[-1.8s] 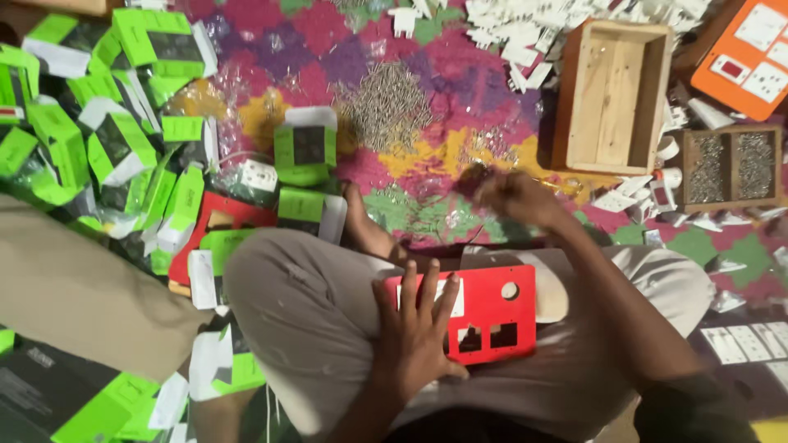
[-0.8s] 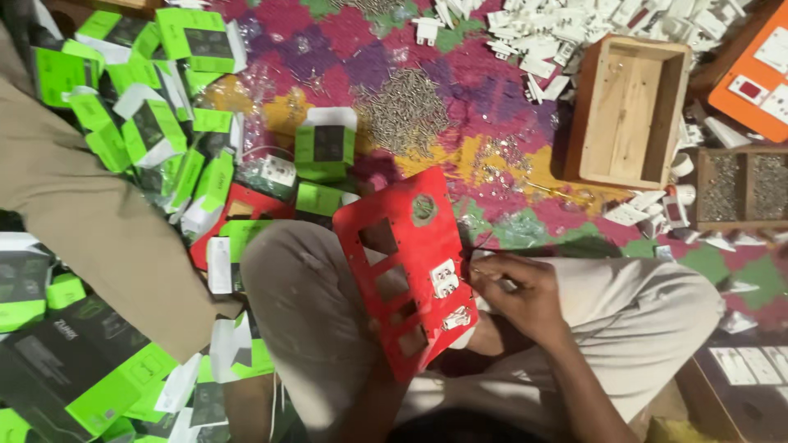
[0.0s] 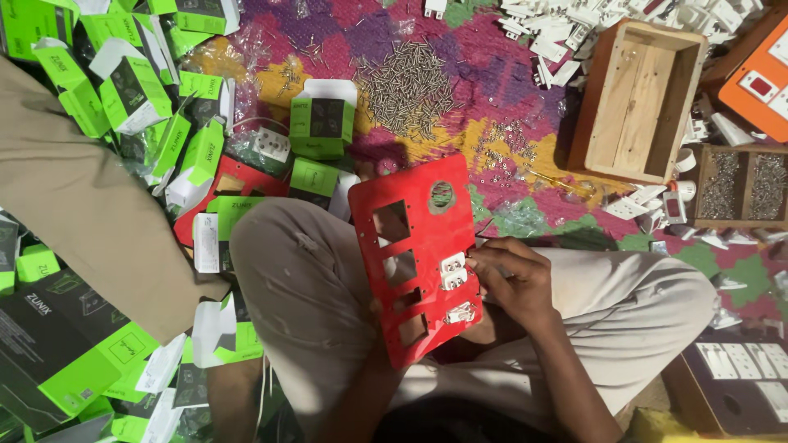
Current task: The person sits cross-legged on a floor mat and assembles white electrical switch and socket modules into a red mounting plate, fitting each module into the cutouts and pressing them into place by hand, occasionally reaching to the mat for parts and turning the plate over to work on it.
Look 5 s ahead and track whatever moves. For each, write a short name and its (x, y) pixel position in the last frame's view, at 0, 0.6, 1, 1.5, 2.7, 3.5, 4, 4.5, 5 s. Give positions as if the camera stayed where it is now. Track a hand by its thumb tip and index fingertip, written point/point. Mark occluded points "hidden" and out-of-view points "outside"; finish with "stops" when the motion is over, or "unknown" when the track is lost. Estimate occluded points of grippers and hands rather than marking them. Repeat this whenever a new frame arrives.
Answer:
red mounting plate with white modules: (416, 258) (417, 262) (417, 271) (412, 277) (347, 276) (457, 263) (459, 258) (453, 264) (453, 266)
left hand: (395, 307)/(437, 270) (414, 298)/(458, 262) (416, 315)/(459, 280) (414, 312)/(458, 276) (404, 302)/(438, 253) (467, 322)/(440, 244) (460, 314)/(441, 239) (449, 333)/(460, 265) (444, 326)/(445, 270)
right hand: (474, 263)/(473, 253) (506, 299)/(490, 274) (515, 315)/(508, 265) (498, 295)/(468, 275) (459, 145)/(460, 137) (548, 271)/(545, 265) (461, 277)/(456, 273) (464, 275)/(469, 270) (492, 149)/(499, 143)

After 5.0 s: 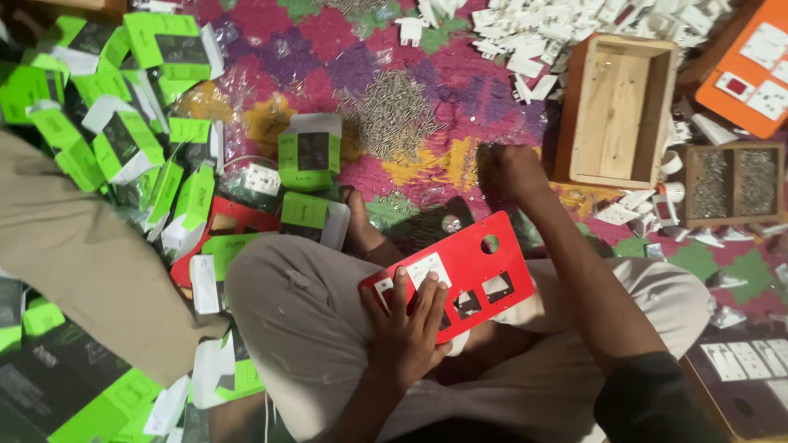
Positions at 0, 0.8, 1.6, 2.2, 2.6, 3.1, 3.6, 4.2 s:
red mounting plate with white modules: (451, 282) (458, 275) (468, 257) (473, 255) (469, 255) (469, 255) (481, 254) (487, 255)
left hand: (447, 343)/(443, 287) (432, 353)/(402, 282) (444, 323)/(448, 313) (446, 316)/(456, 288) (444, 316)/(463, 291) (451, 316)/(471, 287) (464, 316)/(481, 288) (471, 319)/(485, 294)
right hand: (482, 162)/(489, 155) (448, 260)/(445, 260) (492, 259)/(489, 252) (496, 254)/(490, 250) (483, 272)/(483, 261) (483, 273)/(482, 260) (492, 273)/(493, 260) (495, 271)/(497, 258)

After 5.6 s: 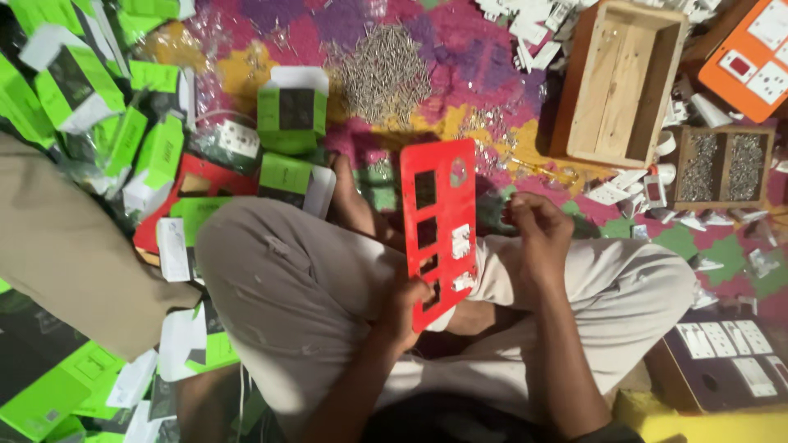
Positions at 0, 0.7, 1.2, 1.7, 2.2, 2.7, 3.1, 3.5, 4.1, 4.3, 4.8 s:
red mounting plate with white modules: (441, 231) (411, 236) (438, 234) (442, 230) stops
left hand: (426, 293)/(437, 261) (419, 295)/(427, 256) (429, 284)/(441, 248) (434, 291)/(438, 254) (436, 297)/(445, 254) (436, 294)/(443, 247) (438, 286)/(449, 241) (437, 283)/(440, 238) (433, 286)/(437, 240) (435, 283)/(445, 243) (434, 285)/(442, 237)
right hand: (518, 201)/(512, 201) (469, 140)/(477, 141) (496, 195)/(494, 186) (456, 257)/(459, 244) (456, 258)/(456, 247) (455, 252)/(456, 240) (457, 251)/(453, 243) (454, 245)/(455, 241) (454, 251)/(453, 246) stops

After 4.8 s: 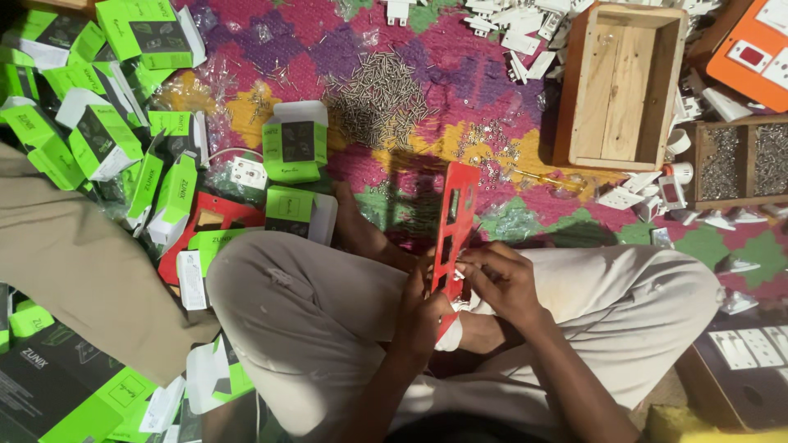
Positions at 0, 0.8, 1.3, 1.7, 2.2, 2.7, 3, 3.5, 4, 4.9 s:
red mounting plate with white modules: (453, 241) (456, 240) (458, 241) (461, 239) (454, 240) (456, 240) (453, 240) (432, 254) (434, 259) (445, 247)
left hand: (445, 301)/(451, 252) (448, 305)/(455, 250) (448, 306)/(453, 247) (455, 303)/(456, 252) (446, 305)/(451, 248) (450, 305)/(448, 250) (447, 307)/(451, 252) (426, 295)/(436, 263) (424, 296)/(429, 259) (443, 280)/(445, 249)
right hand: (464, 267)/(464, 257) (466, 266)/(466, 256) (467, 267)/(465, 257) (466, 264)/(466, 255) (465, 265)/(465, 257) (468, 254)/(469, 253) (465, 263)/(464, 258) (455, 273)/(452, 255) (471, 151)/(471, 141) (486, 216)/(482, 215)

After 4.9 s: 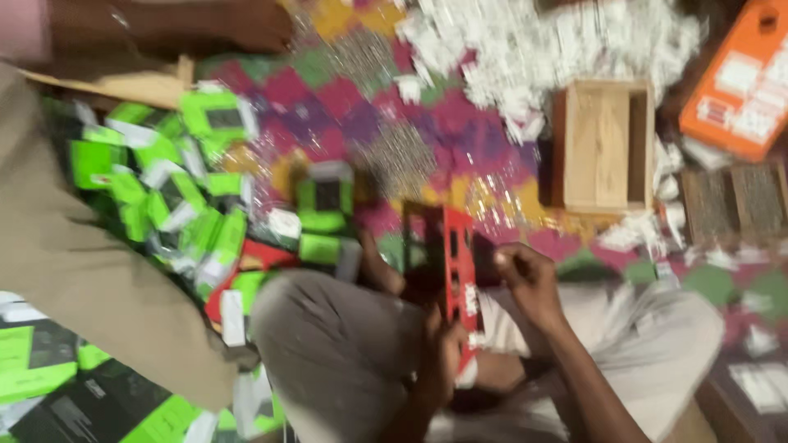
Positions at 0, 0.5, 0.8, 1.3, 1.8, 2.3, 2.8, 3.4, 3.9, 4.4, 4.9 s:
red mounting plate with white modules: (461, 290) (453, 292) (453, 287) (455, 288) (467, 285) (461, 286) (460, 286) (486, 286) (490, 286) (517, 293) (512, 290)
left hand: (459, 322)/(460, 292) (459, 336)/(463, 308) (460, 336)/(464, 305) (461, 330)/(469, 307) (461, 336)/(464, 301) (464, 339)/(471, 301) (460, 336)/(465, 305) (517, 358)/(478, 295) (527, 363)/(463, 297) (537, 361)/(470, 298) (536, 370)/(470, 298)
right hand: (497, 260)/(494, 259) (465, 300)/(464, 296) (466, 306)/(463, 299) (470, 305)/(469, 300) (479, 294)/(477, 301) (473, 305)/(473, 307) (477, 288)/(477, 292) (502, 318)/(487, 305) (522, 323)/(486, 325) (521, 341)/(511, 325) (509, 346)/(499, 336)

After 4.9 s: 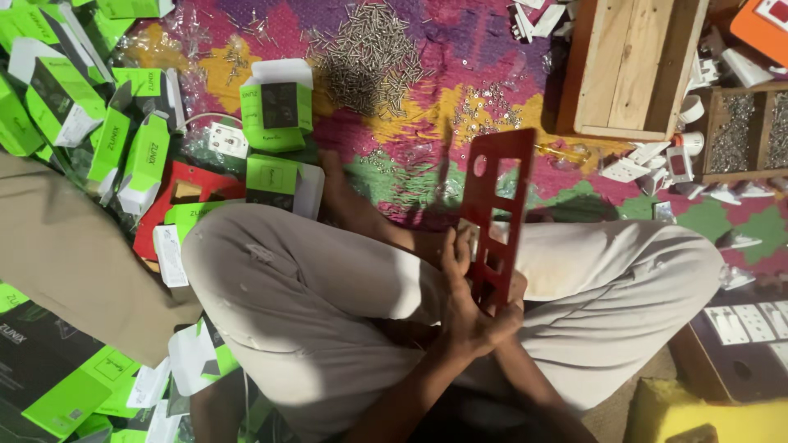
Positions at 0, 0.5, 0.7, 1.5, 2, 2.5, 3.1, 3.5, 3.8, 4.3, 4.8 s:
red mounting plate with white modules: (495, 221) (489, 218) (492, 215) (540, 241) (542, 237) (529, 255) (546, 246) (529, 247) (527, 244) (532, 246) (536, 243)
left hand: (513, 307)/(451, 231) (510, 300)/(450, 228) (519, 303)/(446, 228) (548, 332)/(498, 246) (551, 325)/(504, 247) (549, 320)/(517, 252) (549, 311)/(526, 250) (539, 329)/(510, 264) (534, 325)/(507, 265) (536, 317)/(509, 272) (539, 316)/(513, 267)
right hand: (485, 276)/(476, 265) (483, 265)/(480, 245) (485, 269)/(478, 256) (516, 269)/(530, 256) (535, 271)/(520, 255) (438, 99)/(437, 87) (404, 78)/(399, 72) (551, 224)/(548, 207) (522, 267)/(523, 261) (517, 269)/(512, 249) (520, 264)/(520, 245)

